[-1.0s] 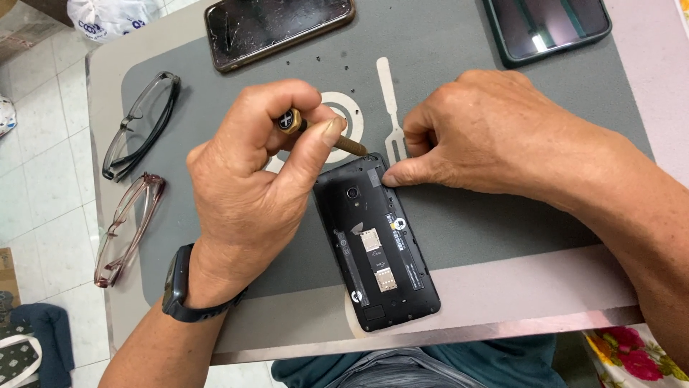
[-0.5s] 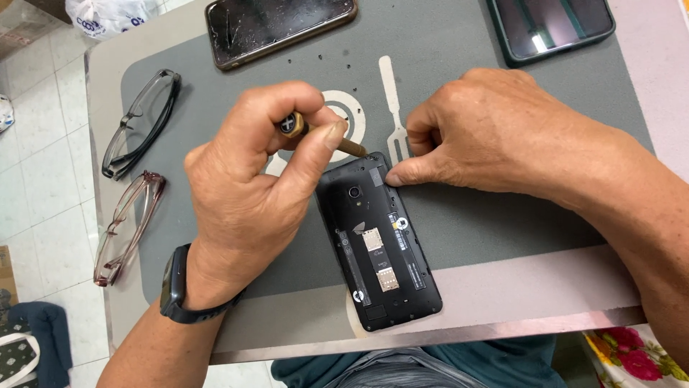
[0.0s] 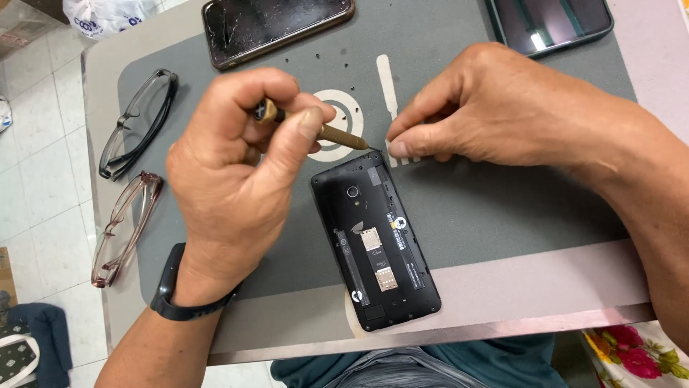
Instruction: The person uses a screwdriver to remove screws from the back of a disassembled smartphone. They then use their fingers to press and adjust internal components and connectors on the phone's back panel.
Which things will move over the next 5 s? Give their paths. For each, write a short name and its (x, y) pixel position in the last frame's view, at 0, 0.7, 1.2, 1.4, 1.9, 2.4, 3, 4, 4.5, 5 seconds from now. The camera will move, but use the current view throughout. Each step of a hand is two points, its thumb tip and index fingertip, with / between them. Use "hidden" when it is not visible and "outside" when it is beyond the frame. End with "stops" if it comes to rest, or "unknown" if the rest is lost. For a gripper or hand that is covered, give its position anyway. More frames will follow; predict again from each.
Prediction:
brass precision screwdriver: (317, 129) (301, 116) (300, 113) (298, 113) (297, 113) (288, 112) (278, 117) (342, 117) (328, 107) (291, 118)
left hand: (311, 108)/(294, 92) (275, 87)/(263, 77) (270, 83)/(260, 76) (269, 82)/(257, 77) (265, 83)/(255, 77) (255, 81)/(243, 76) (254, 88)/(238, 78) (337, 101)/(319, 102) (309, 92)/(291, 86) (271, 110)/(252, 99)
right hand: (396, 151)/(389, 160) (394, 153)/(391, 173) (383, 161)/(369, 156) (382, 160)/(372, 158) (377, 160)/(363, 142) (380, 148)/(378, 151) (396, 149)/(380, 144) (423, 84)/(419, 87) (425, 87)/(417, 86) (406, 110)/(391, 111)

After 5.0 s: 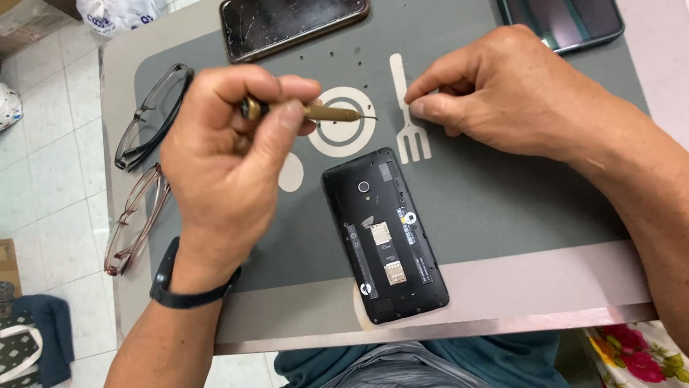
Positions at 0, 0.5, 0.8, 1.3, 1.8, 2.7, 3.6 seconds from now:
brass precision screwdriver: (310, 112) (316, 174) (327, 182) (333, 184) (336, 187) (341, 188) (336, 181)
left hand: (291, 104)/(275, 93) (294, 182)/(278, 182) (311, 194)/(298, 201) (320, 197)/(305, 201) (321, 200)/(306, 206) (329, 198)/(322, 205) (322, 188)/(310, 196)
right hand: (419, 108)/(404, 110) (415, 104)/(405, 112) (416, 106)/(406, 111) (416, 110)/(413, 119) (413, 117)/(412, 127) (395, 143)/(428, 147) (402, 132)/(428, 142)

